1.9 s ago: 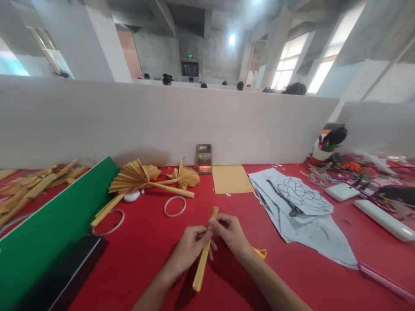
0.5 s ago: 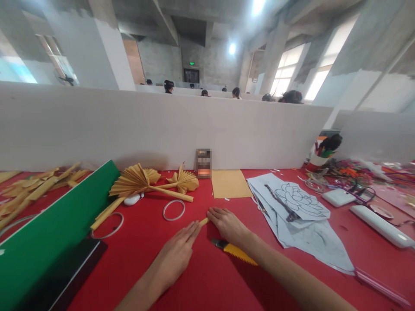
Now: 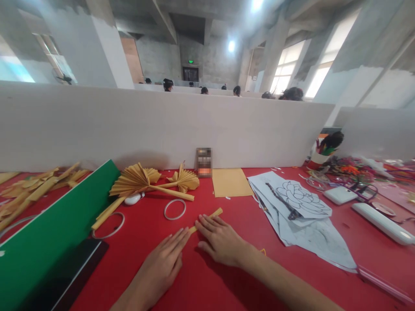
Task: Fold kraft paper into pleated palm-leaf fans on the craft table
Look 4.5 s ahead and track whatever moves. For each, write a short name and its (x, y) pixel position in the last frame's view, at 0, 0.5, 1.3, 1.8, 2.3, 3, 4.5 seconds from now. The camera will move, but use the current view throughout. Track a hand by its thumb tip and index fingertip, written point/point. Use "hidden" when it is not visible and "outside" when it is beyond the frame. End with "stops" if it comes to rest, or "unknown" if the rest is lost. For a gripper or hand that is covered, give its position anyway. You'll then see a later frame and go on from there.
pleated kraft paper strip: (196, 227) (198, 227) (198, 227) (205, 222) (197, 223) (204, 217) (211, 223)
left hand: (177, 254)/(193, 234) (186, 253)/(192, 234) (186, 254)/(190, 235) (199, 248)/(199, 228) (179, 239)/(182, 220) (194, 219)/(202, 214) (211, 222)/(215, 218)
right hand: (199, 245)/(195, 222) (209, 232)/(208, 214) (218, 227)/(210, 215) (219, 226)/(211, 215) (222, 225)/(210, 216) (218, 216)/(213, 212) (216, 223)/(214, 224)

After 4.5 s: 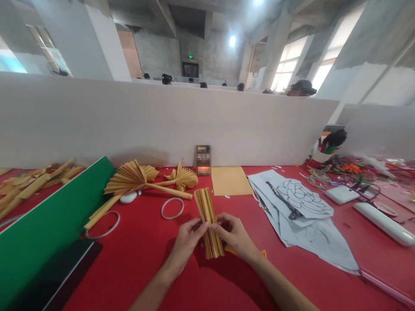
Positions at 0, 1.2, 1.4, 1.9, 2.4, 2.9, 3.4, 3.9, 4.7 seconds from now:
pleated kraft paper strip: (209, 224) (204, 221) (202, 219) (203, 227) (191, 233) stops
thin white tape roll: (172, 208) (172, 208) (172, 208) (172, 208) (172, 206) (201, 208) (201, 210) (198, 209) (193, 211)
left hand: (209, 222)/(213, 218) (200, 219)/(198, 219) (192, 219)/(191, 220) (207, 227)/(206, 232) (175, 212)/(176, 214) (203, 219)/(204, 220) (203, 220)/(206, 217) (203, 220)/(205, 219) (205, 228)/(209, 224)
right hand: (214, 224)/(212, 225) (218, 222)/(215, 228) (224, 217)/(220, 221) (217, 224)/(216, 231) (216, 224)/(214, 229) (217, 220)/(213, 208) (215, 223)/(209, 217) (215, 223)/(215, 210) (213, 226)/(210, 231)

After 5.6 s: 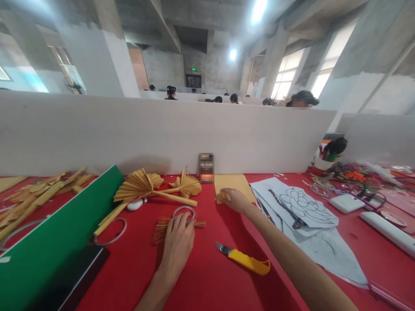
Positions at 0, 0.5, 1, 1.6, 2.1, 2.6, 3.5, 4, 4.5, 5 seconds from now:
pleated kraft paper strip: (178, 228) (168, 228) (165, 228) (165, 228) (167, 236) stops
folded kraft paper sheet: (233, 187) (231, 187) (231, 186) (232, 189) (230, 200) (217, 221) (218, 269) (198, 259) (214, 291) (214, 280)
yellow utility knife: (244, 259) (244, 259) (244, 259) (244, 259) (244, 259) (244, 259) (244, 259) (244, 259) (244, 259) (252, 248)
left hand: (190, 226)/(196, 219) (194, 226)/(200, 217) (193, 227)/(200, 218) (194, 227)/(202, 219) (218, 242)/(212, 217) (203, 228)/(207, 225) (195, 250)/(192, 225) (179, 254)/(176, 248) unknown
right hand: (223, 198)/(221, 194) (221, 198)/(223, 201) (221, 200)/(225, 202) (230, 190)/(228, 193) (231, 203)/(229, 206) (217, 231)/(209, 227) (216, 239)/(213, 247) (228, 256)/(236, 228) (221, 298)/(208, 286) (244, 299)/(238, 260)

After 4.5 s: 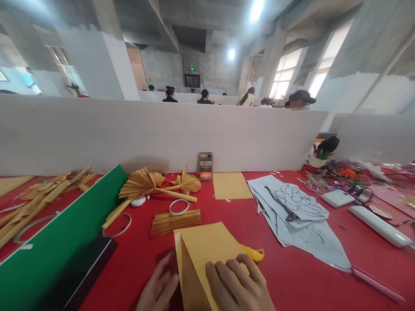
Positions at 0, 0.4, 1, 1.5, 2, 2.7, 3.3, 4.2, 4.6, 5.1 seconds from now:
folded kraft paper sheet: (211, 262) (213, 265) (218, 270) (218, 268) (216, 263) (216, 264) (217, 275) (218, 264) (217, 262) (217, 260)
yellow utility knife: (250, 252) (254, 236) (255, 228) stops
right hand: (218, 276)/(207, 268) (239, 282)/(234, 250) (259, 249)/(256, 235) (205, 309)/(201, 290) (236, 305)/(215, 286) (227, 299)/(217, 300) (226, 279)/(219, 284) (227, 240)/(241, 251) stops

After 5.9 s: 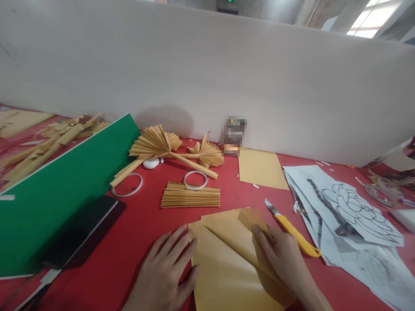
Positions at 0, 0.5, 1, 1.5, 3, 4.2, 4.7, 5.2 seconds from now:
folded kraft paper sheet: (239, 256) (241, 256) (244, 255) (247, 256) (258, 258) (263, 255) (268, 257) (271, 259)
left hand: (191, 260)/(199, 240) (190, 260)/(199, 239) (190, 260)/(200, 240) (191, 261)/(201, 239) (191, 260)/(200, 239) (239, 251)/(246, 234) (238, 251)/(250, 235) (232, 249)/(249, 232)
right hand: (256, 229)/(270, 249) (259, 227)/(272, 248) (264, 227)/(277, 249) (274, 229)/(289, 253) (308, 241)/(303, 245) (283, 208)/(302, 218) (296, 216)/(312, 231) (311, 223)/(328, 240)

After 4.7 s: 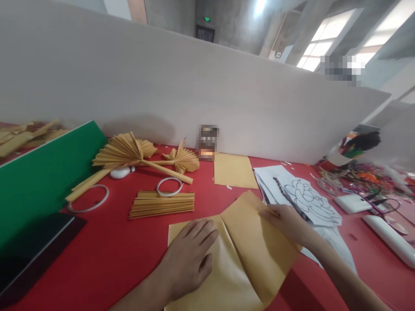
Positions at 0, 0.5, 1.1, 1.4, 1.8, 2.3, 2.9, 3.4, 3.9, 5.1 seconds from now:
folded kraft paper sheet: (238, 254) (240, 255) (245, 256) (245, 256) (246, 255) (250, 258) (254, 267) (240, 264) (225, 262) (218, 237)
left hand: (210, 253)/(221, 235) (205, 252)/(221, 233) (204, 251)/(220, 231) (204, 251)/(219, 232) (205, 251)/(219, 233) (235, 221)/(233, 215) (231, 209)/(234, 209) (216, 214)/(220, 215) (212, 209)/(213, 211) (195, 196)/(197, 195)
right hand: (261, 212)/(274, 223) (274, 217)/(288, 229) (286, 222)/(301, 238) (287, 225)/(303, 240) (287, 228)/(302, 241) (300, 225)/(313, 239) (290, 302)/(277, 283) (233, 216)/(231, 222) (235, 216)/(233, 222) (203, 272)/(201, 242)

